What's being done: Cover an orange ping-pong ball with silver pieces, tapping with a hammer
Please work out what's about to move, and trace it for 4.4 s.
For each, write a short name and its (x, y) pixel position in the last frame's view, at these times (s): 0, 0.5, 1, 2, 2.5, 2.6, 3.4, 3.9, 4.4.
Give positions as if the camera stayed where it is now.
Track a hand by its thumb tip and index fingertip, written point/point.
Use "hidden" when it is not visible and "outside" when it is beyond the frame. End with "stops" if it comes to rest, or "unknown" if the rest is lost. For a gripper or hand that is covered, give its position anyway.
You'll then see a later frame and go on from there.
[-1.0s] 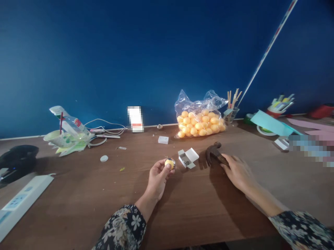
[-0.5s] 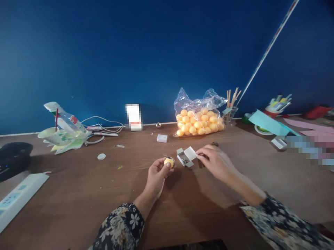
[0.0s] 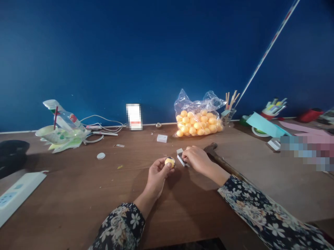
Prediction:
left hand: (171, 162)/(169, 160) (170, 163)/(169, 160) (169, 162)/(167, 157) stops
right hand: (185, 159)/(186, 162) (185, 155)/(186, 160) (184, 153)/(184, 154) (188, 159)/(185, 160) (194, 177)/(190, 180) (193, 178)/(190, 181) (172, 159)/(173, 161) (173, 160)/(174, 163) (173, 161)/(174, 164)

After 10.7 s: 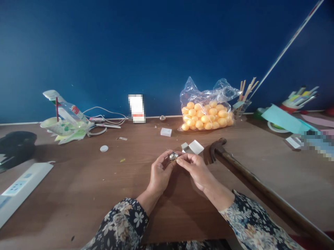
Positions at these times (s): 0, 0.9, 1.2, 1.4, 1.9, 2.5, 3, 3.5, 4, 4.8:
claw hammer with wooden handle: (245, 174) (245, 174) (245, 174) (245, 174) (245, 174) (245, 174) (227, 157) (243, 186) (225, 189) (219, 190)
left hand: (177, 162)/(172, 153) (177, 161)/(172, 152) (176, 162)/(172, 151) (177, 162)/(172, 152) (178, 163)/(173, 152) (168, 156)/(167, 149) (168, 156)/(167, 149) (170, 158)/(169, 151) (172, 158)/(172, 152) (175, 161)/(173, 152)
right hand: (177, 160)/(179, 162) (177, 158)/(182, 157) (179, 155)/(180, 155) (177, 156)/(179, 155) (176, 157)/(179, 155) (184, 154)/(182, 154) (230, 161)/(227, 151) (232, 172)/(226, 167) (214, 178)/(212, 186) (204, 178)/(205, 185)

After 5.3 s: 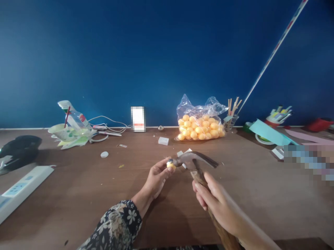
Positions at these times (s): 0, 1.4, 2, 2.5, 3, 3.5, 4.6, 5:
claw hammer with wooden handle: (205, 189) (233, 180) stops
right hand: (196, 182)/(197, 189) (210, 163)/(207, 158) (187, 160)/(186, 163) (185, 159)/(185, 161) (185, 161)/(185, 163) (185, 161)/(185, 164) (180, 157)/(179, 157) (177, 161)/(177, 163)

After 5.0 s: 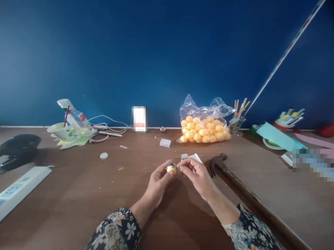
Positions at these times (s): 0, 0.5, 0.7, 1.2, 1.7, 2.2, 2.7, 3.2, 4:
left hand: (173, 171)/(171, 162) (178, 175)/(172, 164) (179, 175)/(173, 164) (178, 177)/(172, 165) (178, 176)/(172, 165) (177, 177)/(171, 165) (177, 177)/(172, 166) (178, 178)/(174, 167) (174, 172)/(172, 166)
right hand: (180, 167)/(180, 168) (178, 172)/(179, 174) (178, 172)/(179, 175) (177, 173)/(178, 176) (177, 172)/(178, 175) (178, 173)/(178, 176) (178, 173)/(179, 175) (177, 173)/(184, 174) (176, 171)/(178, 169)

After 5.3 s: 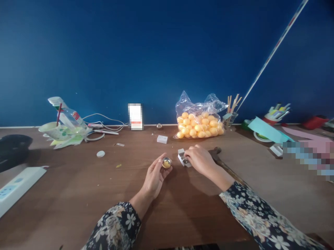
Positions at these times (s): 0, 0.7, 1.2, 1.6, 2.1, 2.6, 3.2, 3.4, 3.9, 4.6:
left hand: (162, 159)/(165, 155) (166, 163)/(166, 155) (167, 162)/(166, 156) (166, 162)/(165, 156) (163, 161)/(163, 155) (164, 161)/(164, 156) (165, 162)/(165, 156) (166, 163)/(166, 156) (169, 164)/(167, 156) (174, 167)/(169, 157)
right hand: (188, 156)/(187, 160) (183, 156)/(184, 161) (185, 153)/(183, 155) (185, 152)/(183, 154) (182, 157)/(179, 160) (181, 162)/(180, 167) (174, 165)/(175, 167) (175, 163)/(176, 166) stops

